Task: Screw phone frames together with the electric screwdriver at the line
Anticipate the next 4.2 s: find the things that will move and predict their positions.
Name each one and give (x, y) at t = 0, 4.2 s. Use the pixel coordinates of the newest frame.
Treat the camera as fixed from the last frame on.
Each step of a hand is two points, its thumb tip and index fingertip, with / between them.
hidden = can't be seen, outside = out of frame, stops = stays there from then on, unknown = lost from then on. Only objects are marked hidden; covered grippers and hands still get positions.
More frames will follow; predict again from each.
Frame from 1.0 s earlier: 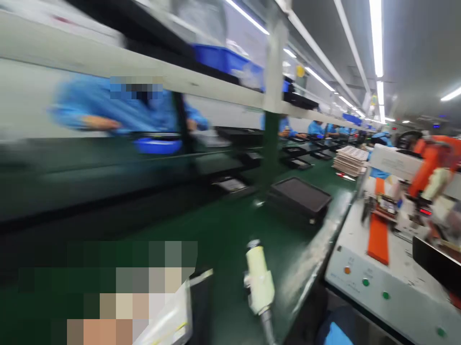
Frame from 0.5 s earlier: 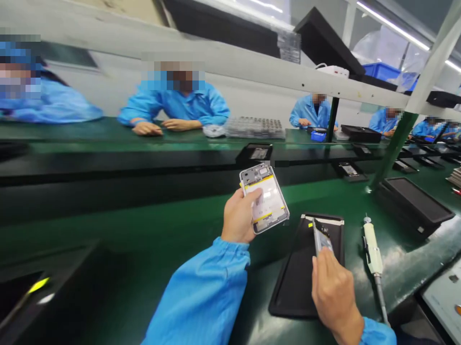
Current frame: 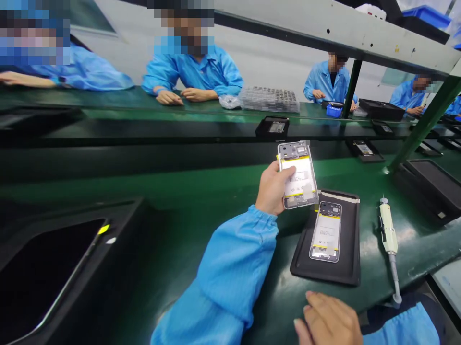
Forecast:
left hand: (299, 168)/(293, 161) (308, 210)/(312, 200)
right hand: (303, 327)/(295, 315) (426, 251)/(417, 236)

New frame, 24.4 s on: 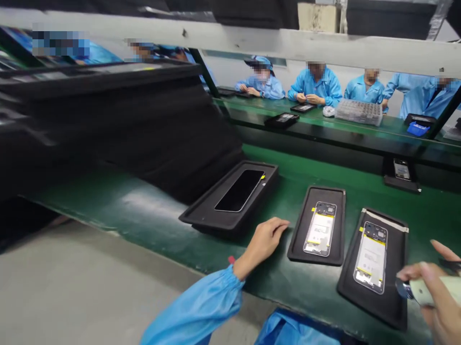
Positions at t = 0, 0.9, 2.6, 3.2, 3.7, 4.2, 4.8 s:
white electric screwdriver: (439, 290) (338, 227) (340, 237) (347, 237) (354, 238) (350, 235) (355, 240)
left hand: (287, 224)/(293, 226) (305, 255)/(310, 259) (284, 229)/(286, 231) (299, 235)/(302, 237) (310, 253)/(318, 240) (313, 255)/(321, 238) (316, 257)/(320, 236)
right hand: (423, 264)/(431, 245) (304, 227)/(317, 214) (313, 234)/(322, 230) unknown

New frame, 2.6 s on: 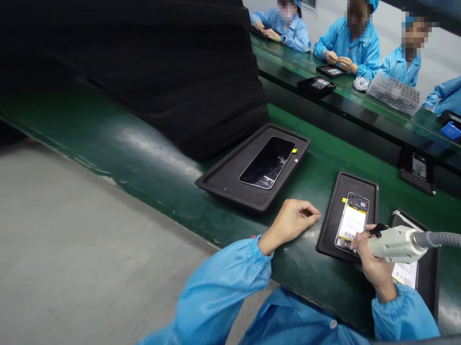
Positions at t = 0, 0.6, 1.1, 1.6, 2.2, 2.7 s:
white electric screwdriver: (393, 245) (412, 253) (436, 262) (421, 253) (425, 260) (412, 245)
left hand: (319, 217)/(319, 219) (339, 230)/(341, 232) (350, 252)/(358, 239) (352, 254)/(362, 238) (357, 257)/(362, 235) (346, 259)/(355, 233)

